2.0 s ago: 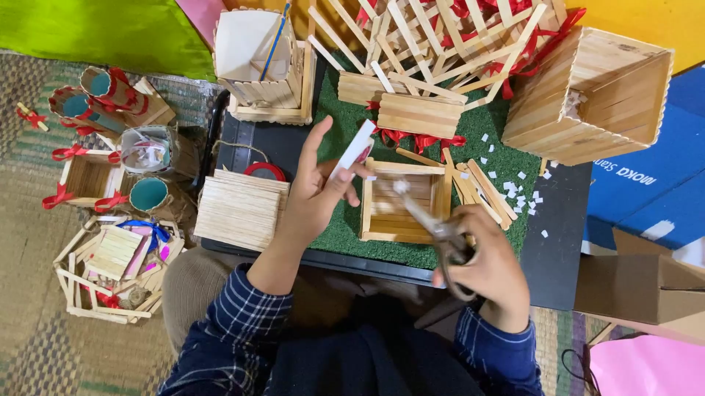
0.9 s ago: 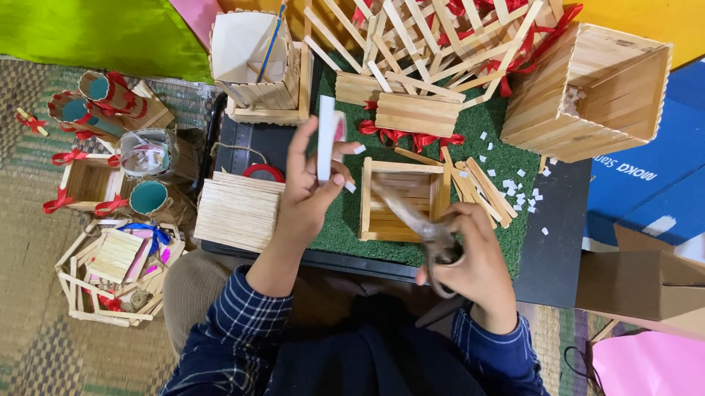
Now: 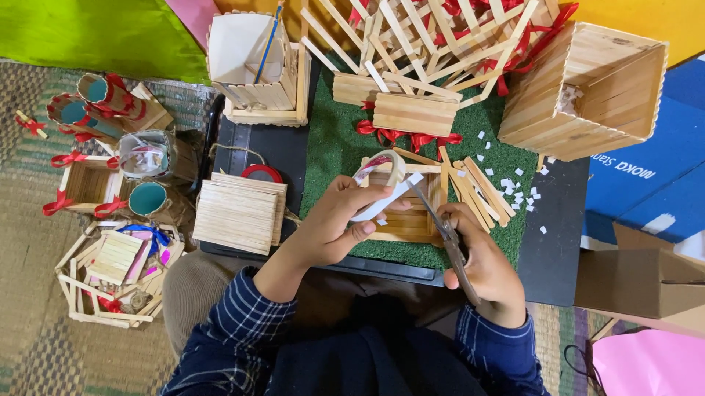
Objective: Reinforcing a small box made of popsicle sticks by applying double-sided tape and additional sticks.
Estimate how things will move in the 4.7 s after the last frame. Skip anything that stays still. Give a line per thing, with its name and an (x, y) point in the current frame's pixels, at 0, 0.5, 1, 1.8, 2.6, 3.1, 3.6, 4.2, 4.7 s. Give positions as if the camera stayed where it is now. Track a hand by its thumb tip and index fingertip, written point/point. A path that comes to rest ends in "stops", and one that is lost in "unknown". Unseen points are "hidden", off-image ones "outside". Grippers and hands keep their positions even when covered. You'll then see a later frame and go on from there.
metal scissors: (446, 235) (448, 235) (418, 234) (415, 237) (418, 267) (416, 258) (418, 261) (411, 267) (415, 262)
roll of white double-sided tape: (380, 181) (380, 182) (347, 172) (343, 163) (367, 197) (360, 186) (348, 183) (340, 196) (331, 196)
left hand: (375, 229)/(396, 188) (377, 225)/(399, 188) (345, 176)/(332, 125) (363, 199)/(345, 129) (366, 242)/(368, 164) (362, 235)/(378, 177) (360, 245)/(362, 205) (359, 249)/(376, 222) (358, 263)/(366, 265)
right hand: (445, 293)/(440, 240) (439, 289)/(444, 246) (405, 276)/(435, 238) (407, 275)/(435, 241) (418, 327)/(434, 267) (412, 315)/(433, 261) (411, 321)/(432, 260) (407, 335)/(424, 263) (409, 331)/(425, 260)

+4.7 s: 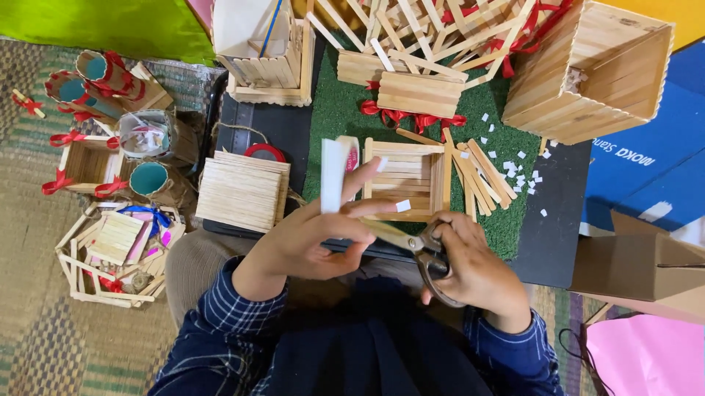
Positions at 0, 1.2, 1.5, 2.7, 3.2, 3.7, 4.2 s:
metal scissors: (419, 245) (461, 205) (503, 197) (448, 217) (451, 203) (453, 198) (418, 206)
roll of white double-sided tape: (339, 173) (392, 216) (418, 201) (382, 152) (365, 132) (363, 128) (356, 147)
left hand: (365, 242)/(374, 242) (364, 224)/(384, 169) (373, 205)/(382, 209) (359, 184)/(363, 179) (363, 166)/(357, 166) (369, 164)/(359, 124) (343, 161)/(380, 156)
right hand: (412, 313)/(428, 243) (420, 216)/(425, 204) (455, 202)/(453, 188) (435, 270)/(436, 221) (427, 244)/(453, 212) (426, 240)/(457, 210) (401, 236)/(438, 212)

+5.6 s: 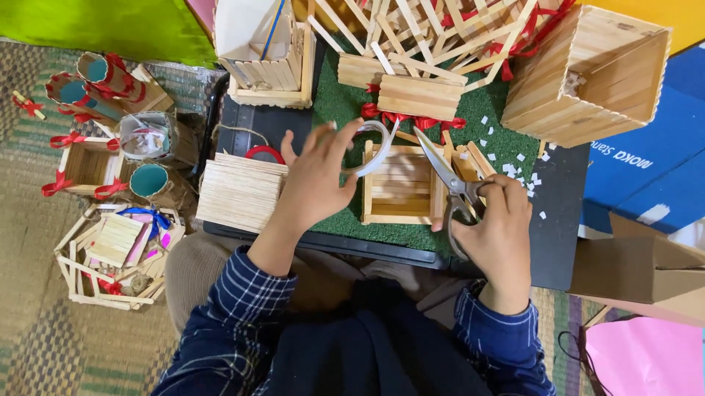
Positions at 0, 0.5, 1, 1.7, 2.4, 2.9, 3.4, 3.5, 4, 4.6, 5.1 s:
metal scissors: (456, 189) (457, 202) (454, 204) (456, 186) (417, 200) (406, 208) (447, 192) (452, 191) stops
roll of white double-sided tape: (365, 147) (357, 119) (388, 142) (377, 129) (376, 155) (376, 154) (376, 154) (375, 154) (368, 126) (391, 145) (385, 140)
left hand: (351, 177)/(359, 120) (333, 143)/(329, 99) (361, 168)/(361, 139) (356, 150)/(358, 113) (352, 161)/(388, 146) (369, 169)/(382, 169) (375, 175)/(373, 122) (377, 179)/(391, 137) (348, 146)/(318, 113) (365, 166)/(357, 149) (362, 162)/(353, 141)
right hand: (431, 217)/(475, 198) (431, 249)/(454, 203) (445, 254)/(438, 205) (437, 225)/(456, 195) (406, 228)/(434, 206) (403, 238)/(426, 209) (425, 225)/(462, 201) (422, 225)/(468, 200) (445, 253)/(437, 205) (442, 247)/(436, 202) (437, 239)/(446, 203)

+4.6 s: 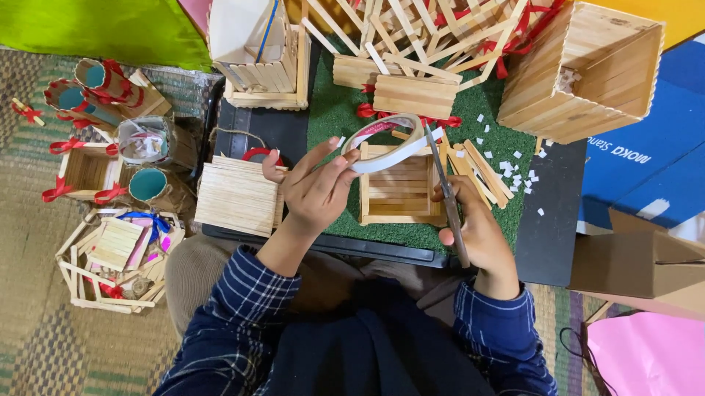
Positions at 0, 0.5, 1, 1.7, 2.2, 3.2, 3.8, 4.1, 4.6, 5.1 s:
metal scissors: (448, 196) (451, 193) (442, 190) (407, 200) (438, 190) (437, 201) (436, 201) (441, 198) (438, 208) (467, 185)
roll of white double-sided tape: (384, 143) (379, 139) (369, 152) (367, 151) (367, 151) (366, 136) (379, 149) (373, 142) (373, 142) (365, 132)
left hand: (359, 165)/(351, 148) (357, 161)/(347, 140) (374, 164)/(351, 106) (367, 166)/(347, 111) (370, 155)/(345, 100) (349, 157)/(321, 124) (363, 175)/(346, 140) (359, 166)/(352, 135) (359, 166)/(352, 138) (351, 149)/(346, 118)
right hand: (440, 245)/(434, 200) (434, 237)/(444, 202) (413, 232)/(451, 200) (408, 231)/(428, 201) (433, 210)/(457, 189) (416, 256)/(435, 202) (417, 260)/(436, 210) (426, 250)/(441, 206) (429, 273)/(439, 216) (443, 235)/(464, 198)

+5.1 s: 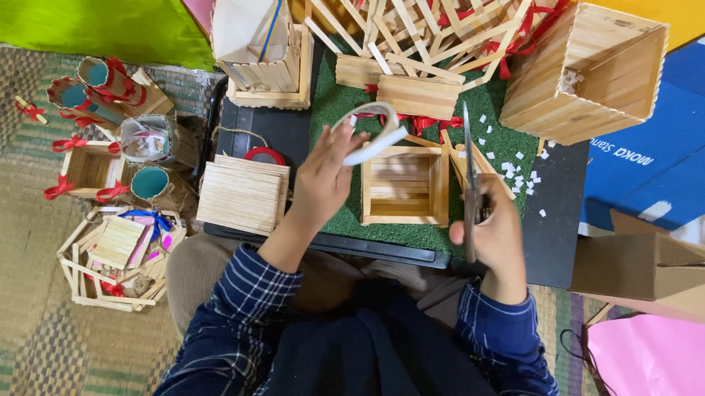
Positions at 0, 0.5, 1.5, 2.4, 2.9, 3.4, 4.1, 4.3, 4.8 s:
metal scissors: (470, 187) (442, 190) (414, 208) (417, 206) (411, 208) (444, 193) (450, 201) (440, 202) (439, 210)
roll of white double-sided tape: (369, 133) (357, 140) (358, 141) (358, 141) (358, 141) (358, 141) (350, 114) (362, 130) (380, 150)
left hand: (354, 150)/(350, 119) (364, 156)/(338, 94) (361, 183)/(363, 115) (326, 157)/(286, 120) (377, 177)/(318, 97) (335, 139)/(272, 89) (327, 139)/(321, 94) (335, 145)/(320, 107) (351, 160)/(342, 125)
right hand: (446, 237)/(467, 200) (442, 209)/(467, 193) (419, 224)/(439, 204) (410, 224)/(442, 203) (406, 222)/(440, 208) (423, 212)/(474, 195) (413, 256)/(453, 205) (412, 266)/(442, 210) (424, 277)/(439, 219)

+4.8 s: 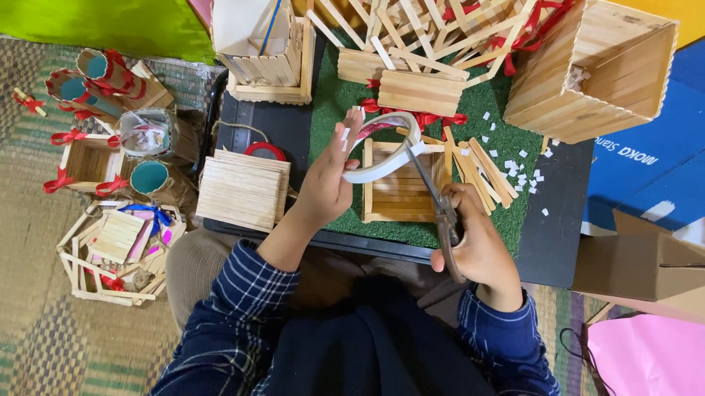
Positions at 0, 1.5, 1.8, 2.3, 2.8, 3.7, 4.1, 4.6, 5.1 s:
metal scissors: (441, 208) (406, 204) (403, 209) (435, 201) (450, 194) (448, 201) (453, 191) (462, 187) (413, 203)
roll of white double-sided tape: (382, 146) (356, 138) (356, 138) (360, 141) (361, 114) (383, 139) (375, 127) (365, 137) (365, 137)
left hand: (352, 156)/(344, 120) (355, 159)/(308, 87) (358, 162)/(321, 85) (364, 169)/(353, 135) (345, 139)/(347, 117) (358, 157)/(371, 136) (357, 158)/(368, 122) (367, 190)/(339, 97) (347, 152)/(340, 94)
right hand: (425, 275)/(441, 217) (407, 242)/(427, 205) (407, 248)/(424, 211) (428, 238)/(454, 208) (421, 253)/(456, 200) (433, 268)/(452, 216) (430, 243)/(459, 207) (436, 240)/(465, 204) (411, 238)/(433, 207)

